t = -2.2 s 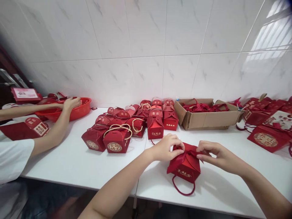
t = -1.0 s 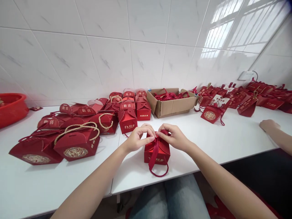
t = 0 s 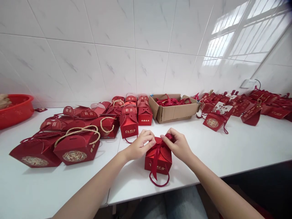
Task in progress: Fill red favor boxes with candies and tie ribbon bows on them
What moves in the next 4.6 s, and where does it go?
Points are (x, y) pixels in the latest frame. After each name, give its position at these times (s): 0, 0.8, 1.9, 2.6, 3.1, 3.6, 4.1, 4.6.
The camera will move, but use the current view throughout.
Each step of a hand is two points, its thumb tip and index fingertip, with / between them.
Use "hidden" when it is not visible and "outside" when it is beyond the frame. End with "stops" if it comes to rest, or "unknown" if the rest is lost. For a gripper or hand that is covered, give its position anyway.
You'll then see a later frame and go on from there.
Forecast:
red favor box with ribbon bow: (158, 157) (156, 159) (154, 161) (155, 161) (155, 160) (160, 158) (222, 114) (222, 114)
left hand: (156, 141)/(153, 148) (156, 137)/(154, 145) (156, 139)/(151, 142) (154, 138)/(149, 141) (155, 138)/(149, 140) (150, 135)/(152, 134) (159, 141)/(157, 139) (162, 148)/(160, 145)
right hand: (162, 136)/(170, 141) (157, 142)/(167, 141) (156, 145)/(165, 147) (157, 146)/(169, 154) (159, 144)/(170, 150) (164, 175)/(178, 140) (202, 148)/(204, 142) (199, 142)/(200, 137)

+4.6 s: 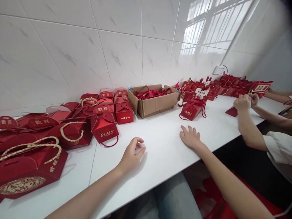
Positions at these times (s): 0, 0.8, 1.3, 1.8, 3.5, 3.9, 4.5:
red favor box with red cord handle: (105, 128) (105, 128) (105, 128) (105, 128) (105, 127) (106, 128) (169, 116)
left hand: (144, 148)/(143, 145) (142, 146)/(141, 143) (144, 146)/(143, 145) (142, 148)/(142, 144) (104, 128)/(93, 125) (98, 128)/(94, 124) (138, 160)/(140, 143)
right hand: (181, 132)/(182, 126) (180, 115)/(183, 113) (214, 119)/(220, 117) (210, 119)/(211, 117) (162, 110)/(161, 110) (152, 116)/(151, 115) (150, 116)/(149, 117)

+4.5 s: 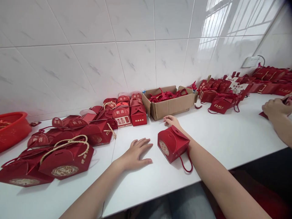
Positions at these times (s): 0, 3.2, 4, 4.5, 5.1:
red favor box with gold rope and white lining: (98, 133) (122, 129) (134, 155) (136, 159) (139, 164)
left hand: (151, 162)/(154, 145) (122, 129)/(118, 127) (126, 165)/(126, 169) (138, 183)/(134, 141) (131, 200)/(125, 154)

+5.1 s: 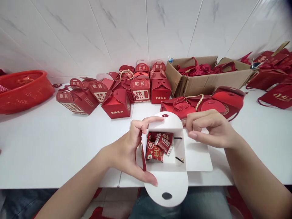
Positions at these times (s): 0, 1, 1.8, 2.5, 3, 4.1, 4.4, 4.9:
red favor box with gold rope and white lining: (166, 152) (154, 131) (157, 133) (162, 138) (162, 135) (160, 132) stops
left hand: (153, 188)/(151, 138) (151, 152)/(139, 133) (159, 158)/(150, 144) (162, 166)/(154, 147) (163, 163)/(152, 144) (156, 149)/(147, 147) (155, 150)/(144, 148) (155, 147)/(150, 144)
right hand: (189, 134)/(202, 143) (178, 122)/(170, 123) (165, 133)/(162, 131) (153, 139)/(152, 129) (170, 148)/(170, 142) (160, 139)/(155, 131) (159, 139)/(152, 131) (160, 144)/(161, 136)

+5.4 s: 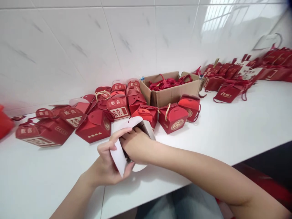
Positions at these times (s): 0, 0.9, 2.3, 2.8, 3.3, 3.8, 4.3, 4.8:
red favor box with gold rope and white lining: (131, 143) (127, 139) (133, 139) (136, 148) (139, 149) (136, 144) (127, 134) (122, 135)
red and white candy packet: hidden hidden hidden hidden (145, 141) (216, 127) (200, 139) (186, 152)
left hand: (130, 160)/(118, 155) (131, 163)/(112, 152) (130, 157)/(110, 147) (133, 172)/(114, 156) (139, 176)/(126, 157) (137, 165)/(119, 146) (131, 149)/(108, 132) unknown

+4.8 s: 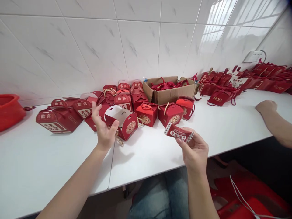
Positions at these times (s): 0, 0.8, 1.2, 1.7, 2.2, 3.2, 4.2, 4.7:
red favor box with gold rope and white lining: (129, 122) (122, 121) stops
red and white candy packet: (179, 133) (152, 142) (155, 144) (153, 142) (152, 142) (154, 145) (151, 147) (165, 138)
right hand: (177, 139)/(182, 131) (155, 142)/(154, 154) (157, 142)/(156, 156) (156, 141)/(156, 155) (155, 140)/(152, 135) (153, 144)/(157, 138) (151, 152)/(151, 149) (169, 132)/(162, 134)

